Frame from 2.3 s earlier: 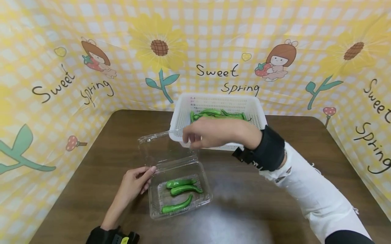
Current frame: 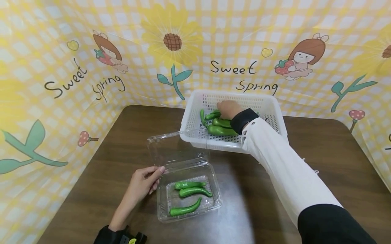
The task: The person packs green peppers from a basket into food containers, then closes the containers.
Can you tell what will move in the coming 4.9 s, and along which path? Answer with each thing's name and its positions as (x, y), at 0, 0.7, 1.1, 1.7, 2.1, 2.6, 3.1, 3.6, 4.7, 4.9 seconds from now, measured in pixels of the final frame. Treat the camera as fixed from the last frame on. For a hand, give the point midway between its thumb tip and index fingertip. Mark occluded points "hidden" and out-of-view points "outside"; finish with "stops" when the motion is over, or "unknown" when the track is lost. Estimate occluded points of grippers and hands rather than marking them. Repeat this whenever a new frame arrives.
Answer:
curved green pepper: (215, 115) (214, 116) (213, 116) (214, 113) (213, 111) (215, 111) (217, 116) (221, 121) (231, 140) (232, 150)
right hand: (215, 115) (215, 118) (215, 118) (215, 115) (212, 112) (215, 111) (218, 115) (221, 120) (227, 132) (225, 138)

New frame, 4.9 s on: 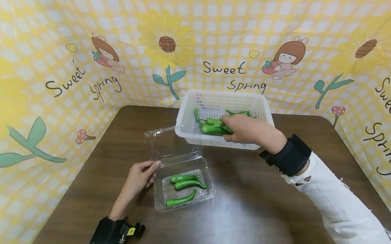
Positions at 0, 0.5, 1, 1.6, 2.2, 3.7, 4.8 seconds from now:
curved green pepper: (217, 129) (205, 145) (189, 161) (175, 182) (176, 190) (177, 192) (178, 191)
right hand: (217, 132) (205, 148) (191, 164) (179, 180) (180, 184) (180, 180) (213, 112)

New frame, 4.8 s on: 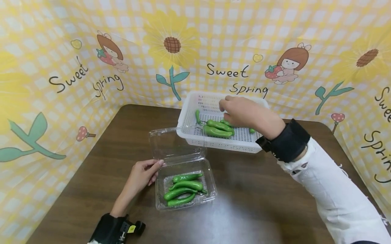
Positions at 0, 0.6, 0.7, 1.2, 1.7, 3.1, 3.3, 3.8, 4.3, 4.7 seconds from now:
pair of green peppers: (252, 130) (252, 130) (252, 130) (252, 130) (252, 130) (237, 114) (236, 114) (236, 115) (238, 117) (241, 120)
right hand: (217, 114) (234, 104) (236, 103) (240, 106) (240, 115) (237, 118) (235, 118) (233, 116) (233, 119) (234, 119)

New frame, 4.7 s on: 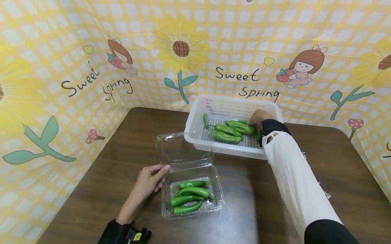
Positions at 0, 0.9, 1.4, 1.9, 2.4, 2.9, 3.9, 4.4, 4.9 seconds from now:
pair of green peppers: (252, 126) (256, 128) (255, 126) (256, 123) (256, 120) (255, 120) (257, 122) (257, 126) (261, 134)
right hand: (243, 123) (247, 122) (248, 119) (249, 114) (251, 111) (251, 111) (252, 111) (252, 112) (252, 116)

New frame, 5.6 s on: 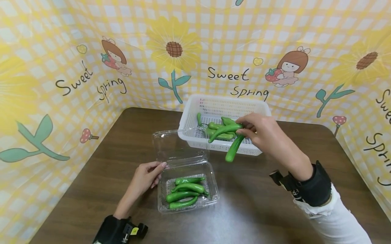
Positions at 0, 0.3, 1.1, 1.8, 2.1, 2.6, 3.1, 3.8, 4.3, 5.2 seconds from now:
pair of green peppers: (231, 138) (220, 149) (202, 173) (197, 182) (196, 183) (195, 182) (195, 184) stops
right hand: (230, 130) (218, 140) (198, 162) (196, 172) (197, 172) (197, 171) (198, 171) (198, 178) (195, 190) (193, 195)

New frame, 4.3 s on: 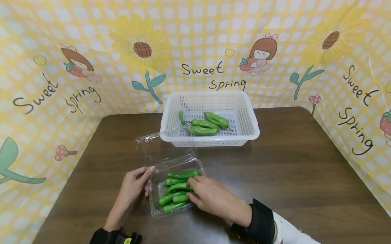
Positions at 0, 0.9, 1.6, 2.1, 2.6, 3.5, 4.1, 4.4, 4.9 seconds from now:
right hand: (182, 190) (180, 197) (186, 171) (202, 124) (197, 99) (188, 89) (183, 94) (181, 100) (181, 110)

